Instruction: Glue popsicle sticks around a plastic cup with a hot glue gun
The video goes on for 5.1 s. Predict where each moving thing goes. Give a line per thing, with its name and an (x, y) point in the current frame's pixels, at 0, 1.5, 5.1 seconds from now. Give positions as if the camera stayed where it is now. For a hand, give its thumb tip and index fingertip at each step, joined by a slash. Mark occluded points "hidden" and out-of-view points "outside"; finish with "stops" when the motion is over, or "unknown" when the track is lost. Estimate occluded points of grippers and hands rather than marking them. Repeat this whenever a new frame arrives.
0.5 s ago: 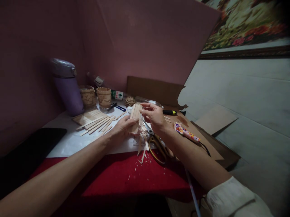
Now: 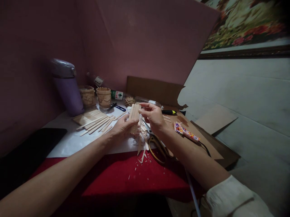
clear plastic cup with glued popsicle sticks: (134, 117) (125, 112) (126, 118)
left hand: (141, 119)/(138, 116) (130, 114)/(122, 107) (130, 122)/(130, 110)
right hand: (138, 110)/(140, 105) (137, 111)/(134, 111) (138, 117)/(126, 107)

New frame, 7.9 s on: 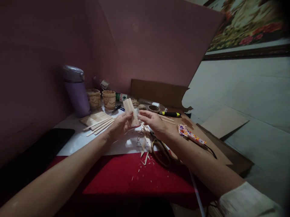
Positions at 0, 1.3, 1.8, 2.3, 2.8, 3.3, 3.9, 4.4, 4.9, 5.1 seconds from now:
left hand: (134, 111)/(137, 112) (136, 113)/(135, 113) (136, 115)/(134, 112) (138, 114)/(136, 114) (137, 114)/(136, 114) (136, 112)/(134, 114) (135, 112)/(135, 114) (135, 112)/(134, 114) (138, 117)/(136, 113) (139, 117)/(137, 112)
right hand: (137, 116)/(135, 112) (138, 116)/(138, 117) (137, 117)/(138, 122) (136, 119)/(139, 121) (142, 123)/(133, 123) (141, 123)/(132, 123) (136, 126)/(132, 121) (136, 124)/(132, 121) (141, 125)/(137, 119) (144, 121)/(141, 119)

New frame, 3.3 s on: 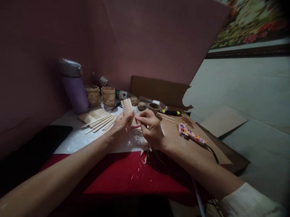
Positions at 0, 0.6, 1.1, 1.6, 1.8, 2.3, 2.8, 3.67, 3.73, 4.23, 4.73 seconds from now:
clear plastic cup with glued popsicle sticks: (130, 114) (129, 113) (128, 113) (131, 111) (131, 111) (135, 115) stops
left hand: (137, 110)/(134, 112) (136, 110)/(135, 112) (135, 109)/(134, 112) (138, 115)/(136, 110) (140, 115)/(137, 110) (144, 122)/(142, 115) (144, 125)/(143, 119) (144, 123)/(141, 117) (145, 124)/(142, 116) (145, 124)/(141, 117) (144, 122)/(140, 116)
right hand: (141, 121)/(132, 121) (136, 124)/(132, 119) (136, 122)/(132, 119) (141, 123)/(137, 117) (145, 119)/(141, 117) (150, 108)/(152, 110) (148, 108)/(148, 111) (157, 102)/(157, 103) (150, 108)/(150, 108) (169, 98)/(168, 104) (222, 116)/(223, 125)

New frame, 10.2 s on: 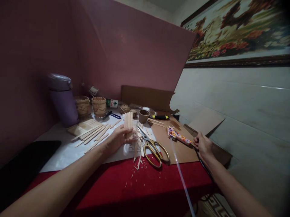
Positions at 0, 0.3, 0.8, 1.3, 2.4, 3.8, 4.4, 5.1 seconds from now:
clear plastic cup with glued popsicle sticks: (130, 126) (130, 126) (129, 127) (123, 121) (116, 116) (121, 127) stops
left hand: (134, 128)/(134, 127) (134, 129)/(134, 127) (133, 128)/(133, 127) (124, 120)/(128, 120) (121, 118)/(120, 117) (115, 119)/(112, 111) (123, 121)/(113, 113) (101, 118)/(101, 112)
right hand: (198, 128)/(198, 138) (197, 128)/(198, 138) (198, 129)/(199, 138) (209, 131)/(211, 140) (193, 102)/(195, 106) (146, 124)/(148, 127) (146, 129)/(142, 131) (157, 119)/(159, 127)

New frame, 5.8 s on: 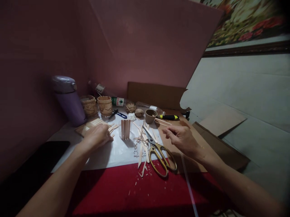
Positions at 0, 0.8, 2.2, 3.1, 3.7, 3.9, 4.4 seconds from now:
gold-handled scissors: (155, 146) (154, 146) (130, 122) stops
bunch of popsicle sticks: (108, 131) (109, 131) (105, 125) (109, 124) (117, 126) (118, 127) (120, 127)
tangle of twine scraps: (140, 140) (140, 140) (140, 140) (140, 138) (155, 127) (156, 124) (140, 110)
left hand: (112, 138)/(107, 137) (108, 134)/(109, 133) (106, 127)/(104, 125) (114, 124)/(112, 113) (121, 126)/(119, 115) (121, 126)/(119, 116) (122, 128)/(120, 116)
right hand: (164, 129)/(167, 139) (157, 153)/(159, 148) (133, 125)/(134, 121) (143, 140)/(144, 140) (159, 125)/(162, 128) (159, 119)/(164, 123) (144, 102)/(145, 104)

